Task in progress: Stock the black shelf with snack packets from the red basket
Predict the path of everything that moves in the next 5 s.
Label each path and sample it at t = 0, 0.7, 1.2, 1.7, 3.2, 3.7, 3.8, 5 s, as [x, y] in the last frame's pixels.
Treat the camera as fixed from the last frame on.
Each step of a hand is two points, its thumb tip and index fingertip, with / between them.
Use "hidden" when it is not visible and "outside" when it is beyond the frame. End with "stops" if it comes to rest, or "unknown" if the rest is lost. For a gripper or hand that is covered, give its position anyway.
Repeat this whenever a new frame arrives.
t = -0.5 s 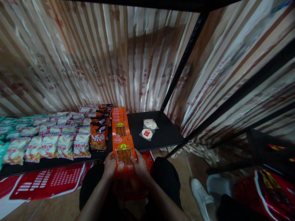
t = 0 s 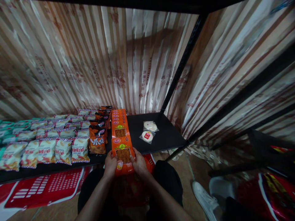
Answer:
orange snack-stick packet: [123, 155] [122, 149] [122, 144] [122, 142] [121, 138] stops
left hand: [117, 155]/[115, 150] [116, 148]/[116, 144] [115, 144]/[112, 140] [115, 142]/[112, 138] [117, 138]/[115, 135] [123, 135]/[123, 130] [124, 134]/[124, 129] [126, 130]/[125, 124]
right hand: [132, 156]/[132, 148] [131, 148]/[132, 142] [130, 144]/[131, 139] [130, 142]/[130, 136] [129, 138]/[129, 132] stops

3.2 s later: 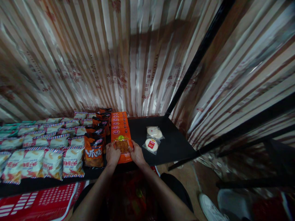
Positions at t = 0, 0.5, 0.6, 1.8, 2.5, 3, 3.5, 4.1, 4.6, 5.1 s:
left hand: [116, 147]/[115, 142] [124, 144]/[124, 137] [125, 142]/[124, 136] [127, 137]/[126, 130] [128, 138]/[126, 130] [127, 138]/[126, 130] [128, 139]/[126, 130] [128, 138]/[127, 132] [127, 144]/[127, 138] [131, 165]/[135, 158]
right hand: [130, 147]/[130, 140] [131, 146]/[131, 140] [130, 146]/[130, 140] [131, 146]/[130, 139] [130, 147]/[130, 141] [129, 149]/[129, 141] [128, 151]/[129, 142] [128, 151]/[129, 141] [132, 154]/[131, 144] [132, 167]/[130, 157]

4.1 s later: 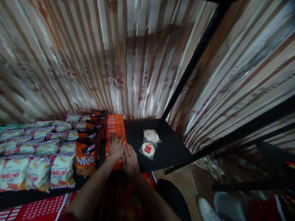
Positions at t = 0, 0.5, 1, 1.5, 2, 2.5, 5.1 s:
left hand: [123, 142]/[122, 135] [123, 149]/[123, 143] [127, 172]/[130, 164] [126, 209]/[130, 193] outside/[124, 205] [119, 218]/[121, 205] [117, 211]/[115, 204]
right hand: [124, 156]/[125, 146] [127, 160]/[126, 148] [128, 174]/[125, 163] [131, 204]/[127, 193] outside/[125, 205] [132, 218]/[130, 216] [132, 211]/[131, 194]

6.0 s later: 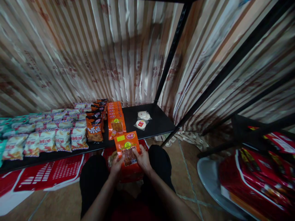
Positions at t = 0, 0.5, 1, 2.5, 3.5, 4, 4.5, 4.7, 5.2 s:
orange snack-stick packet: [129, 154] [126, 150] [128, 149] [131, 151] [128, 157] [125, 153] [120, 142] [119, 137] [119, 133]
right hand: [133, 149]/[134, 149] [131, 154]/[130, 150] [133, 153]/[131, 147] [129, 161]/[129, 149] [134, 153]/[133, 148] [130, 149]/[131, 143] [127, 138]/[128, 133] [126, 135]/[126, 129] [125, 129]/[124, 126]

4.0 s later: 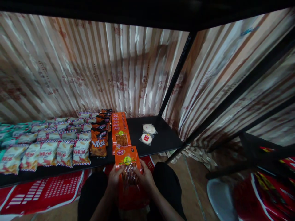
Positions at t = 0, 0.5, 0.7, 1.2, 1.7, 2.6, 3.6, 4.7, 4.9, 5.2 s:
orange snack-stick packet: [130, 172] [124, 158] [124, 152] [123, 147] [123, 144] stops
right hand: [136, 168]/[136, 160] [132, 155]/[133, 148] [132, 150]/[131, 143] [130, 144]/[129, 140] [130, 142]/[128, 138] [130, 142]/[128, 139] [131, 135]/[131, 133] [130, 130]/[128, 128] stops

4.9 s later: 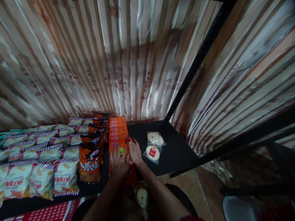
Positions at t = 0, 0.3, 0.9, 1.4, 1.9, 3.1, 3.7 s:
left hand: [127, 155]/[126, 147] [127, 156]/[126, 147] [125, 155]/[124, 147] [123, 152]/[119, 144] [123, 153]/[119, 145] [124, 152]/[123, 146] [127, 156]/[126, 150]
right hand: [131, 142]/[128, 139] [130, 144]/[129, 139] [130, 146]/[129, 140] [130, 146]/[128, 140] [130, 146]/[129, 140] [131, 147]/[129, 141] [134, 157]/[130, 150]

